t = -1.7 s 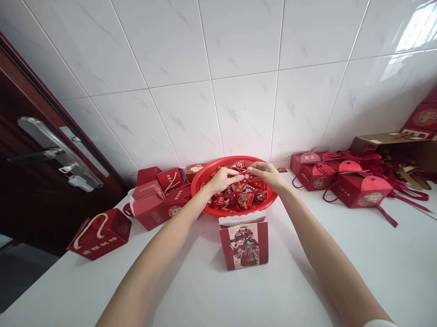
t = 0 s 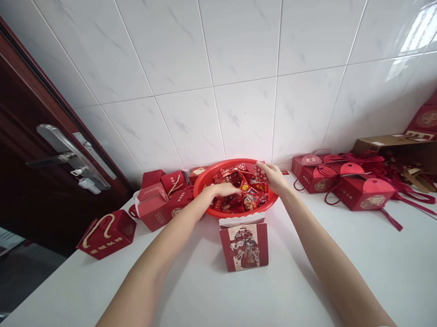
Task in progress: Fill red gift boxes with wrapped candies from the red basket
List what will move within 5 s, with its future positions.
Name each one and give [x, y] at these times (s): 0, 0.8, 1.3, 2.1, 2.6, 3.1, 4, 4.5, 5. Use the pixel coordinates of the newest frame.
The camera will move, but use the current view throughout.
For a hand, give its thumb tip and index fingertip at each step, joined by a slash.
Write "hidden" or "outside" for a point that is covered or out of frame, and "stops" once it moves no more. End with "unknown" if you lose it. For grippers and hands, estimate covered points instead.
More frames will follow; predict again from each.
handful of red wrapped candies: [260, 169] [260, 170] [259, 170] [249, 169] [251, 171] [250, 172] [257, 169] [260, 169] [251, 172]
left hand: [239, 194]/[235, 199] [237, 209]/[231, 203] [240, 179]/[236, 182] [242, 169]/[240, 172] [244, 174]/[234, 180] [250, 180]/[244, 186] [231, 192]/[233, 189] [228, 199]/[230, 195] [230, 176]/[235, 174]
right hand: [253, 161]/[257, 169] [252, 161]/[256, 169] [252, 163]/[256, 169] [245, 177]/[246, 173] [249, 176]/[251, 170] [249, 172]/[252, 170] [251, 167]/[256, 168] [255, 163]/[259, 165] [247, 162]/[252, 167]

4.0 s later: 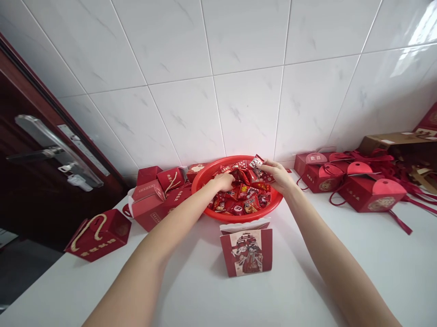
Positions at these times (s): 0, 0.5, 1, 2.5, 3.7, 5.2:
handful of red wrapped candies: [260, 168] [263, 167] [254, 171] [254, 178] [251, 209] hidden
left hand: [231, 190]/[234, 187] [227, 198]/[231, 194] [231, 175]/[237, 173] [231, 188]/[235, 180] [243, 245]/[245, 222] [245, 249]/[245, 226]
right hand: [254, 166]/[258, 166] [258, 161]/[262, 163] [250, 161]/[255, 166] [248, 171]/[252, 163] [238, 221]/[232, 216] [243, 224]/[235, 228]

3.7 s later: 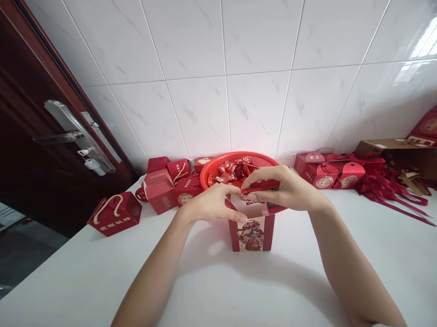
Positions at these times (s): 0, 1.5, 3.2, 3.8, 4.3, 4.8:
red gift box with wedding couple picture: [251, 229] [252, 230] [255, 202] [303, 176] [377, 190] [372, 188]
left hand: [248, 221]/[249, 205] [250, 223]/[250, 207] [238, 177]/[241, 168] [244, 182]/[243, 182] [247, 192]/[248, 194] [246, 193]/[247, 195]
right hand: [248, 197]/[241, 193] [249, 203]/[242, 206] [263, 172]/[260, 176] [324, 155]/[323, 157] [397, 178]/[401, 186] [382, 177]/[394, 177]

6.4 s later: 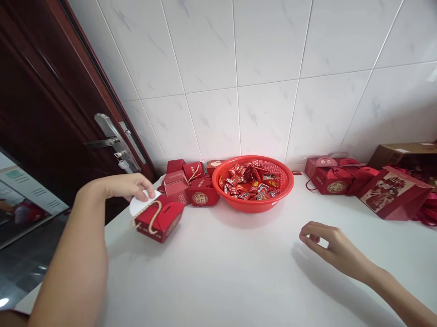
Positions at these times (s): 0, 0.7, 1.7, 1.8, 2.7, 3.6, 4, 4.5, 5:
red gift box with rope handles: [183, 219] [250, 240] [251, 236] [252, 237] [259, 242] [259, 234] stops
right hand: [301, 235]/[302, 244] [258, 243]/[250, 226] [262, 246]/[261, 256] [263, 243]/[266, 253] [265, 230]/[277, 223] [281, 227]/[279, 211] [270, 174]/[272, 176] [263, 176]/[263, 178] [265, 175]/[264, 177]

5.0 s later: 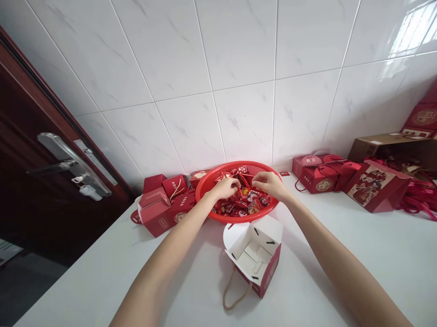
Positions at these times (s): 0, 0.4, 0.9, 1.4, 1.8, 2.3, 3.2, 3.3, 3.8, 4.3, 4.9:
handful of red wrapped candies: [241, 182] [245, 183] [247, 181] [250, 185] [251, 184] [252, 185] [259, 180] [260, 179] [258, 178] [255, 179] [251, 180]
left hand: [236, 190]/[240, 190] [243, 181]/[245, 183] [243, 172]/[244, 184] [249, 179]/[245, 192] [250, 188]/[249, 180] [250, 186]/[248, 186] [234, 208]/[245, 196] [234, 210]/[246, 199] [243, 189]/[246, 180] [247, 186]/[248, 175] [248, 181]/[245, 181]
right hand: [253, 183]/[253, 186] [251, 187]/[251, 188] [247, 186]/[261, 187] [248, 192]/[255, 192] [247, 189]/[254, 191] [246, 188]/[255, 190] [256, 185]/[259, 180] [257, 185]/[260, 180] [254, 182]/[257, 181] [250, 183]/[258, 184] [250, 189]/[255, 187]

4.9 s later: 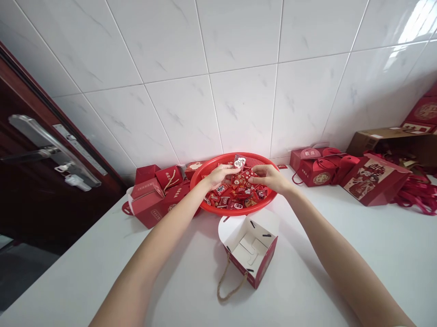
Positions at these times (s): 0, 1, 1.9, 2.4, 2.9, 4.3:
handful of red wrapped candies: [249, 173] [250, 167] [253, 165] [253, 166] [254, 164] [257, 165]
left hand: [245, 173]/[241, 174] [244, 170]/[240, 178] [248, 175]/[243, 181] [245, 173]/[242, 180] [240, 167]/[239, 184] [230, 177]/[228, 172]
right hand: [247, 181]/[252, 179] [255, 168]/[255, 168] [254, 166]/[254, 163] stops

